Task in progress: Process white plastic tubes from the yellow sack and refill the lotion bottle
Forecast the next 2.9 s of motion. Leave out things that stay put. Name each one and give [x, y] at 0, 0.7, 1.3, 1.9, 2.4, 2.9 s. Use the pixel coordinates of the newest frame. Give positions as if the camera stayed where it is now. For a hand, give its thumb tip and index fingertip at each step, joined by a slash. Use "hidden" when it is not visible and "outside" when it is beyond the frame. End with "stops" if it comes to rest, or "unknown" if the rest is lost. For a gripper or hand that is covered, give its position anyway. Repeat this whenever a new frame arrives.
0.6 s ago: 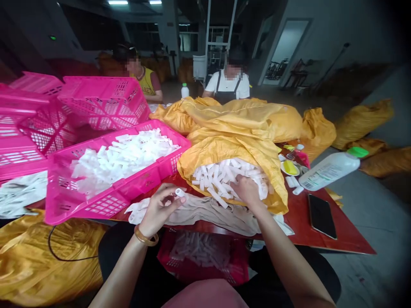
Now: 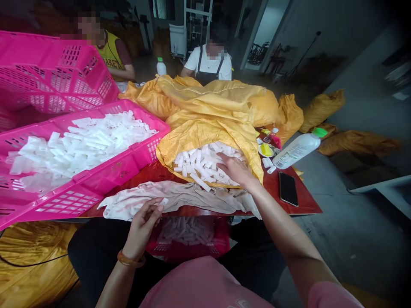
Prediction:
translucent white plastic tube: [161, 204] [182, 199] [194, 215] [195, 213] [199, 215] [199, 225]
white plastic insert tube: hidden [208, 202] [202, 220] [200, 215] [201, 216] [205, 232]
left hand: [163, 207]/[162, 202] [181, 204]/[182, 196] [193, 214]/[194, 205] [195, 208]/[191, 223] [200, 206]/[196, 222] [196, 227]/[196, 230]
right hand: [219, 165]/[218, 159] [206, 205]/[202, 200] [196, 225]/[193, 226] [203, 215]/[199, 209] [206, 216]/[202, 211] [201, 226]/[196, 226]

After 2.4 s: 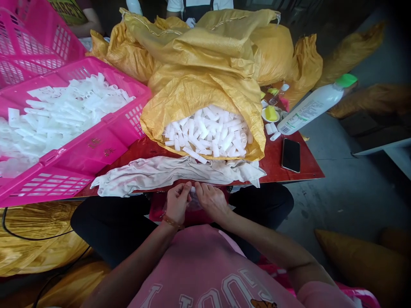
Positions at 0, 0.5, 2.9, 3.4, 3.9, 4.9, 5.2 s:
translucent white plastic tube: [192, 189] [192, 199] hidden hidden hidden hidden hidden
white plastic insert tube: [195, 190] [199, 205] hidden hidden hidden hidden hidden
translucent white plastic tube: hidden hidden hidden hidden [136, 164] [165, 169] [172, 166]
left hand: [192, 181]/[189, 196] [188, 201]/[189, 204] [91, 115]/[101, 107] unknown
right hand: [200, 190]/[197, 185] [193, 200]/[189, 200] [283, 145]/[305, 146] [194, 137]/[197, 134] [197, 141]/[199, 133] [187, 187]/[184, 185] [180, 192]/[178, 190]

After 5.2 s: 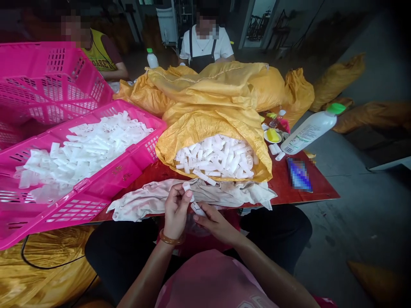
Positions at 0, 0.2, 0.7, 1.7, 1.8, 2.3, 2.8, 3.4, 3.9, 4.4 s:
translucent white plastic tube: [187, 190] [187, 195] [193, 210] hidden hidden hidden hidden hidden hidden hidden
translucent white plastic tube: hidden hidden hidden hidden hidden hidden [110, 164] [201, 208] [197, 207] [195, 218]
white plastic insert tube: hidden hidden hidden hidden hidden hidden hidden [208, 210] [202, 208] [198, 220]
left hand: [189, 191]/[188, 190] [191, 197]/[187, 194] [192, 213]/[193, 199] [161, 208]/[164, 202] [139, 196]/[144, 189] [105, 169]/[108, 164] [118, 171]/[115, 168] [197, 206]/[200, 198] [193, 207]/[192, 219] [170, 211]/[171, 204]
right hand: [195, 216]/[192, 213] [197, 212]/[194, 209] [197, 214]/[194, 213] [202, 229]/[198, 216] [203, 207]/[201, 202] [204, 180]/[201, 174] [215, 181]/[212, 178] [203, 212]/[198, 209] [204, 211]/[198, 204] [200, 233]/[195, 219]

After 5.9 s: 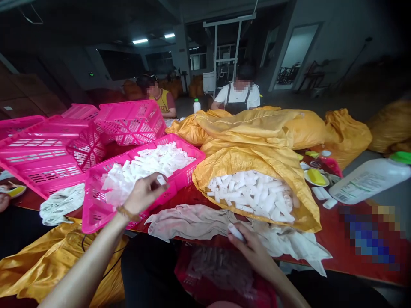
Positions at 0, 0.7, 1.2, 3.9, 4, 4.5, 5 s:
translucent white plastic tube: [161, 180] [218, 239] [219, 245] hidden hidden hidden hidden
white plastic insert tube: [236, 232] [227, 244] [228, 251] hidden hidden hidden hidden
translucent white plastic tube: hidden hidden hidden [174, 215] [177, 225] [207, 246] [203, 252]
white plastic insert tube: hidden hidden hidden hidden [215, 288] [224, 257] [212, 256]
left hand: [168, 184]/[164, 183] [214, 240]/[215, 223] [213, 242]/[214, 252] [175, 222]/[171, 214] [180, 228]/[177, 220] [202, 253]/[204, 241] [198, 259]/[202, 248]
right hand: [230, 234]/[230, 236] [220, 246]/[216, 244] [221, 252]/[217, 255] [208, 292]/[213, 295] [209, 287]/[213, 294] [216, 264]/[215, 264] [212, 258]/[206, 254]

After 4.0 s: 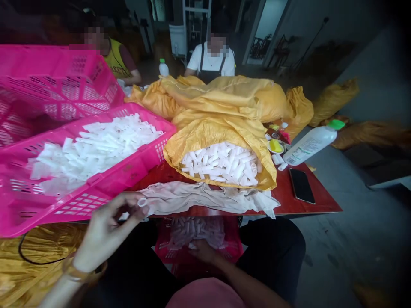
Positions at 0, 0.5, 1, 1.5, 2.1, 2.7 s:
translucent white plastic tube: [143, 204] [180, 218] [177, 224] [207, 224] hidden hidden
white plastic insert tube: [193, 246] [198, 223] [187, 225] [214, 228] hidden hidden
left hand: [147, 206]/[143, 199] [175, 226]/[176, 214] [171, 232]/[175, 221] [204, 226]/[204, 234] [145, 207]/[149, 197] [111, 162]/[106, 162]
right hand: [187, 247]/[191, 251] [190, 232]/[190, 231] [187, 227]/[181, 224] [210, 229]/[205, 224] [207, 229]/[201, 216] [216, 180]/[214, 175]

